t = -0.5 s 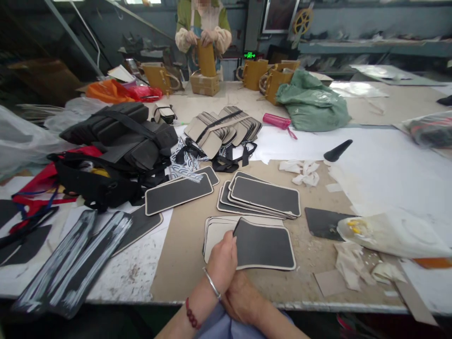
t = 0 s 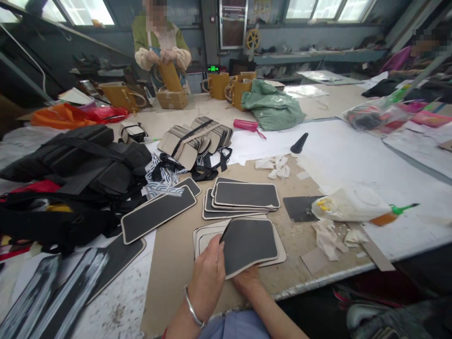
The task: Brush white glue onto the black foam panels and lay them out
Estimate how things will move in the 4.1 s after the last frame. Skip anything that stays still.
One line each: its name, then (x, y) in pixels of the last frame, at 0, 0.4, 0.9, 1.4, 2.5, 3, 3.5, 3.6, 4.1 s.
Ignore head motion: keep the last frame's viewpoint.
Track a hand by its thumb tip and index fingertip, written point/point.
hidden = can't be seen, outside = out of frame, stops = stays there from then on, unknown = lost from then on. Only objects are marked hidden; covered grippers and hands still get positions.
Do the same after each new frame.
black foam panel with beige border: (249, 245) (234, 240) (242, 248) (237, 258) (242, 260) stops
beige-backed panel with black foam: (246, 195) (246, 195) (246, 195) (246, 195) (252, 187) (266, 204) (236, 232) (235, 238) (236, 245)
left hand: (222, 245)/(226, 235) (209, 236)/(210, 225) (213, 228)/(211, 229) (205, 237)/(199, 235) (213, 198)/(205, 197) (225, 210)/(229, 213) (202, 239)/(201, 234) (201, 244)/(200, 239) (204, 250)/(205, 245)
right hand: (227, 261)/(225, 250) (251, 244)/(244, 235) (286, 238)/(277, 242) (282, 219)/(280, 223) (276, 186)/(278, 192) (288, 201)/(284, 205) (279, 231)/(280, 234) (276, 235)/(277, 240) (276, 244)/(276, 251)

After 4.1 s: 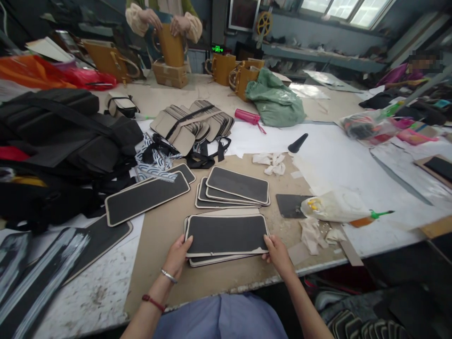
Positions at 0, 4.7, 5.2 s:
right hand: (265, 237)/(265, 243) outside outside

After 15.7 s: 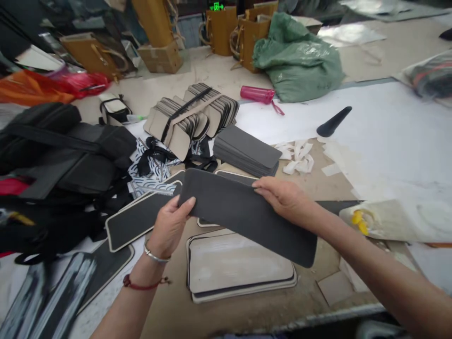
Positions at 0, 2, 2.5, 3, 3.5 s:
plain black foam sheet: (247, 215) hidden hidden outside outside
yellow glue brush: (360, 222) (414, 238) (433, 261) (297, 288) (178, 311)
right hand: (259, 194)/(252, 190) (390, 228)/(384, 222) (420, 246)/(415, 237) unknown

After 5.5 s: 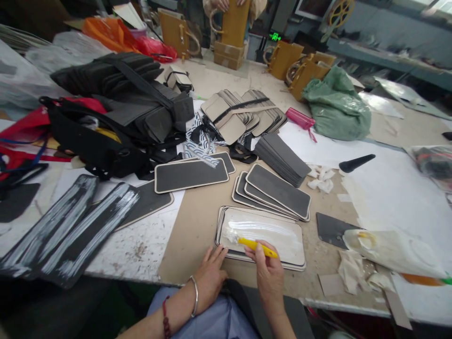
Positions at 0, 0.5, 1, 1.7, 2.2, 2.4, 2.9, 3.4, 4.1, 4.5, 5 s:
plain black foam sheet: (261, 309) (261, 309) (261, 309) (261, 309) (261, 309) (270, 307) (303, 302) (282, 277) (266, 236) stops
yellow glue brush: (254, 247) (275, 264) (270, 232) (342, 273) (414, 266) (395, 247) (366, 239) stops
right hand: (260, 247)/(259, 242) (286, 268)/(285, 263) (284, 236)/(280, 233) (348, 275)/(344, 272) (426, 269)/(420, 265) (404, 250)/(400, 246) (372, 257)/(374, 250) (317, 294)/(312, 293) (299, 237)/(304, 248) (298, 235)/(304, 247) (296, 236)/(304, 246)

